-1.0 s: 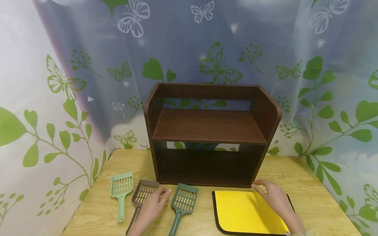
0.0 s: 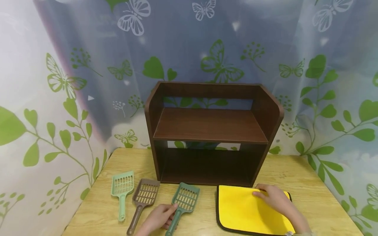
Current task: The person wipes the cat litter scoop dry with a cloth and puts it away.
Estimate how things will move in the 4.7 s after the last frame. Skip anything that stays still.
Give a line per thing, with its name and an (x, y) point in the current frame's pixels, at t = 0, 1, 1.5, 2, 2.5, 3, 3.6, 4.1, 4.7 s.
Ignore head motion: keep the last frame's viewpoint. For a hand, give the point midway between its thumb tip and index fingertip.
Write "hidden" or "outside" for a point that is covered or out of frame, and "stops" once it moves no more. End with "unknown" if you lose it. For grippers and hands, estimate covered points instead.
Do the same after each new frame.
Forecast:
dark green litter scoop: (184, 203) (182, 193) (186, 182) (196, 178) (201, 174) (203, 169) (207, 176) (205, 175) (210, 179)
yellow cloth with black trim: (253, 210) (237, 197) (237, 193) (240, 185) (230, 183) (227, 187) (233, 183) (240, 187) (240, 183)
left hand: (180, 205) (174, 193) (179, 185) (187, 180) (197, 176) (200, 178) (201, 180) (196, 181) (203, 182)
right hand: (249, 190) (242, 176) (246, 166) (235, 155) (205, 164) (200, 169) (213, 158) (217, 164) (217, 160)

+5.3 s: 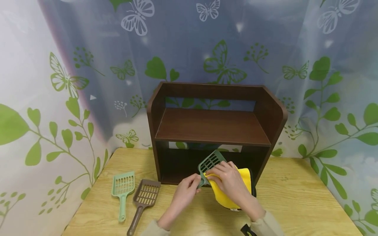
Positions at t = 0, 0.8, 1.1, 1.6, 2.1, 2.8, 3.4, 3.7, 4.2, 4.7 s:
dark green litter scoop: (208, 167) (209, 176) (208, 173) (217, 176) (216, 177) (219, 185) (214, 192) (214, 194) (216, 194) (213, 180)
yellow cloth with black trim: (231, 188) (248, 188) (236, 188) (231, 194) (230, 194) (240, 194) (245, 183) (242, 175) (238, 168) (251, 189)
left hand: (201, 178) (198, 182) (198, 178) (206, 180) (205, 180) (203, 187) (202, 187) (203, 186) (205, 187) (199, 183)
right hand: (206, 174) (227, 168) (237, 161) (233, 162) (229, 160) (232, 160) (218, 170) (209, 174) (207, 174) (226, 168)

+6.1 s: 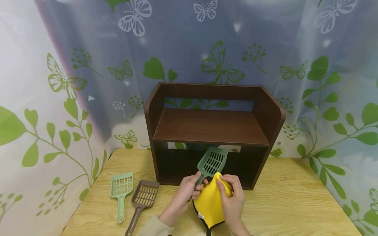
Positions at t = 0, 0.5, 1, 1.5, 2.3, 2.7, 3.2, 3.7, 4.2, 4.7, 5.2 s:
dark green litter scoop: (210, 166) (211, 172) (216, 179) (207, 171) (182, 117) (181, 114) (177, 116) stops
yellow cloth with black trim: (211, 202) (221, 194) (230, 189) (231, 191) (235, 193) (233, 193) (232, 192) (232, 193) (234, 191) (230, 191) (230, 192)
left hand: (203, 174) (204, 180) (204, 185) (196, 176) (177, 126) (178, 118) (179, 122) (175, 118) (165, 125) (144, 149) (138, 184)
right hand: (218, 176) (230, 167) (232, 159) (227, 161) (228, 167) (226, 167) (226, 167) (226, 166) (229, 164) (225, 165) (225, 167)

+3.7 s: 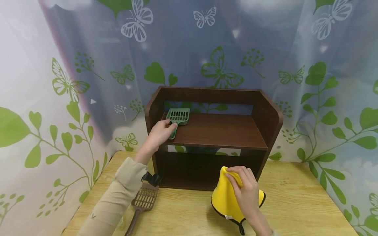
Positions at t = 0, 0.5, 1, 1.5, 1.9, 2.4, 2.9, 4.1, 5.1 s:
brown litter scoop: (144, 202) (144, 202) (144, 202) (144, 202) (140, 202) (140, 202) (142, 202) (183, 192) (204, 174)
yellow cloth with black trim: (231, 196) (233, 194) (228, 193) (228, 195) (228, 195) (227, 196) (227, 196) (235, 186) (229, 185)
left hand: (175, 121) (164, 128) (144, 152) (138, 187) (138, 198) (140, 211) (141, 212) (173, 194) (198, 183)
right hand: (225, 169) (228, 167) (224, 168) (224, 169) (224, 170) (222, 170) (223, 171) (218, 165) (201, 176)

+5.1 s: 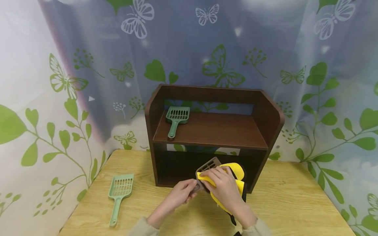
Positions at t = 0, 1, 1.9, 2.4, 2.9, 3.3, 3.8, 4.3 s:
brown litter scoop: (206, 174) (208, 179) (212, 177) (211, 172) (211, 179) (209, 174) (219, 180) (216, 178)
yellow cloth with black trim: (229, 184) (236, 193) (240, 186) (238, 186) (245, 189) (235, 197) (227, 199) (227, 198)
left hand: (198, 182) (198, 184) (207, 180) (203, 178) (201, 181) (199, 178) (207, 182) (205, 179)
right hand: (201, 176) (220, 169) (213, 167) (212, 180) (227, 178) (237, 166) (234, 163) (234, 164)

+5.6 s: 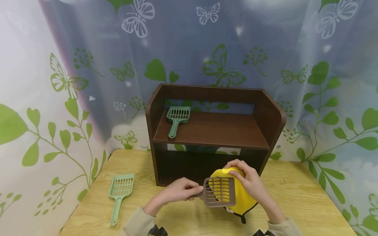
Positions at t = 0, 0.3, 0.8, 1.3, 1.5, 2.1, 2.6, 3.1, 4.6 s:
brown litter scoop: (215, 193) (216, 195) (214, 194) (214, 189) (215, 187) (212, 177) (214, 175) (212, 171) (209, 153)
yellow cloth with black trim: (239, 193) (243, 195) (236, 181) (242, 199) (239, 199) (233, 196) (231, 188) (225, 195) (230, 191)
left hand: (198, 190) (199, 191) (204, 189) (199, 188) (199, 187) (202, 180) (206, 181) (205, 179) (196, 161)
right hand: (225, 167) (214, 174) (208, 178) (225, 171) (232, 167) (241, 166) (233, 169) (215, 185) (239, 168)

